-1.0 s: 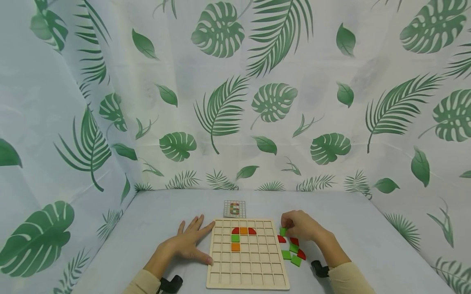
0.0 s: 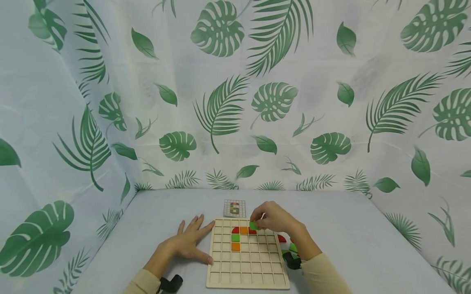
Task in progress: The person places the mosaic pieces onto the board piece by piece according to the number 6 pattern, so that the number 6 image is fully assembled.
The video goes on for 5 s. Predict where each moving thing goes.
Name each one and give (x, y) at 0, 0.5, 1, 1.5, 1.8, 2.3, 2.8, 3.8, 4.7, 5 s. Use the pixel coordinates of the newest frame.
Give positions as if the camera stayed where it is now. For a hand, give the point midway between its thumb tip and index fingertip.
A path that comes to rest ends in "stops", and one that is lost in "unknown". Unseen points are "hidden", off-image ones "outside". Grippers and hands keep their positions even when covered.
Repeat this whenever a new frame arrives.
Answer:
green square mosaic tile: (253, 226) (246, 235) (245, 243) (245, 246) stops
right hand: (260, 223) (252, 231) (251, 240) (251, 242) (252, 243) (252, 244) (251, 246) (261, 227) (286, 229) (287, 233)

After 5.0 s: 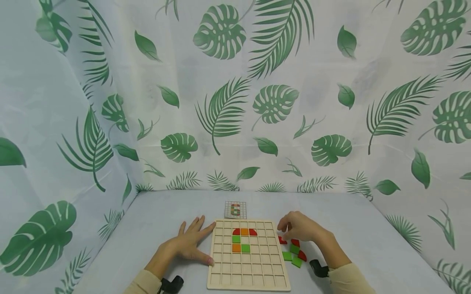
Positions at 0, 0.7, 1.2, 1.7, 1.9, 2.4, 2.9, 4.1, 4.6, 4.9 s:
red quarter-circle mosaic tile: (282, 241) (281, 240) (282, 236) (273, 232) (269, 232) (259, 236) (255, 243) (255, 249) stops
right hand: (288, 235) (288, 240) (288, 236) (278, 230) (274, 230) (264, 235) (260, 241) (260, 246) (260, 248) (260, 250)

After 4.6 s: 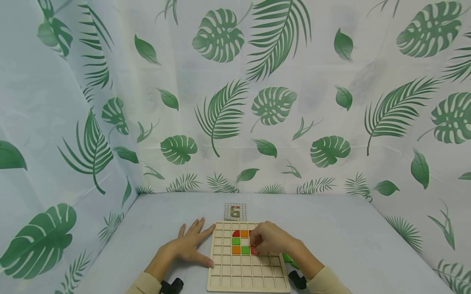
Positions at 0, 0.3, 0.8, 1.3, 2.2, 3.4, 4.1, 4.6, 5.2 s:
green square mosaic tile: (287, 258) (287, 258) (287, 258) (287, 258) (285, 255) (264, 234) (245, 246) (239, 256) (236, 258)
right hand: (260, 250) (260, 251) (265, 242) (282, 244) (293, 254) (271, 234) (251, 245) (246, 257) (244, 260)

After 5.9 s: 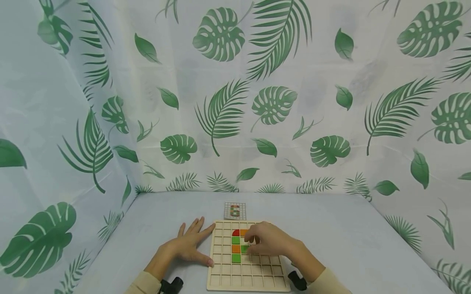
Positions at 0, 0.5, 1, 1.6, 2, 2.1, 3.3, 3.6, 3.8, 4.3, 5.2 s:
green square mosaic tile: (295, 250) (295, 250) (295, 250) (295, 250) (295, 250) (294, 250) (279, 237) (273, 238) (268, 241) (258, 247) (255, 258)
right hand: (253, 247) (274, 232) (288, 233) (293, 235) (301, 246) (301, 248) (286, 235) (278, 234) (273, 237) (264, 244) (262, 255)

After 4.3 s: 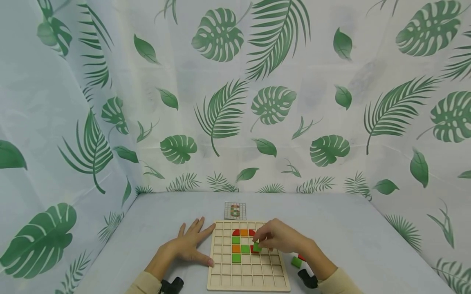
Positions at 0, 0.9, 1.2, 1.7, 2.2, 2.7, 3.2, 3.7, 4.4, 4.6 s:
green square mosaic tile: (258, 247) (255, 258) stops
right hand: (264, 244) (262, 255) (262, 255) (262, 259) (263, 255) (274, 238) (287, 237) (299, 239) (300, 244) (299, 243)

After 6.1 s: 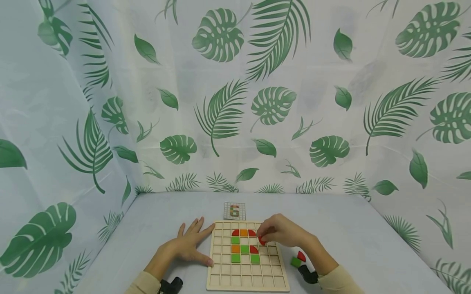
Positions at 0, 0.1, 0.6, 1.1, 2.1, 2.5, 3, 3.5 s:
red quarter-circle mosaic tile: (262, 241) (258, 243) (243, 253) (237, 263) (236, 268) stops
right hand: (267, 237) (263, 240) (248, 249) (242, 260) (241, 266) (242, 267) stops

